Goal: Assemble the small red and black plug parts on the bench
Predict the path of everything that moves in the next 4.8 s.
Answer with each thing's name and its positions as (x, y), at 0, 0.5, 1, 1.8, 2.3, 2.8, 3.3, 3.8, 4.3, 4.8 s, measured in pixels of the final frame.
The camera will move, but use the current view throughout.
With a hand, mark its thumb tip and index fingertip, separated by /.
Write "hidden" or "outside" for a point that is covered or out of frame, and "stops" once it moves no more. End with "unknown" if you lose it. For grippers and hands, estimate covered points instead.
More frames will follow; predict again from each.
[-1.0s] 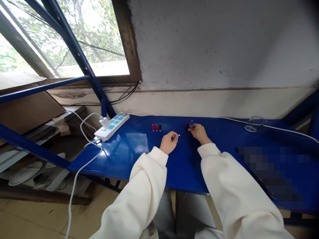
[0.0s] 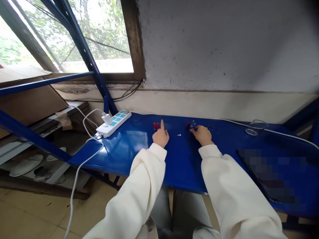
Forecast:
black plug body: (165, 127) (168, 129) (176, 132) (172, 131) (174, 131) (176, 130) (176, 129) (179, 131) (179, 132) (183, 133)
small black plug cap: (190, 129) (191, 130) (184, 132) (182, 131) (181, 132) (180, 131) (179, 131) hidden hidden hidden
left hand: (166, 130)/(162, 120) (168, 129)/(169, 127) (178, 131)/(177, 130) (175, 129)/(174, 129) (174, 129)/(173, 128) (177, 130)/(176, 130) (177, 130)/(176, 128) (173, 128)/(170, 130) (177, 130)/(175, 133) (176, 132)/(175, 133)
right hand: (191, 130)/(196, 130) (187, 129)/(188, 133) (185, 128)/(185, 137) (184, 131)/(183, 133) (182, 132)/(181, 132) (181, 132)/(181, 132) (181, 133)/(179, 131) (182, 133)/(180, 133) (179, 135)/(178, 135) (180, 134)/(181, 135)

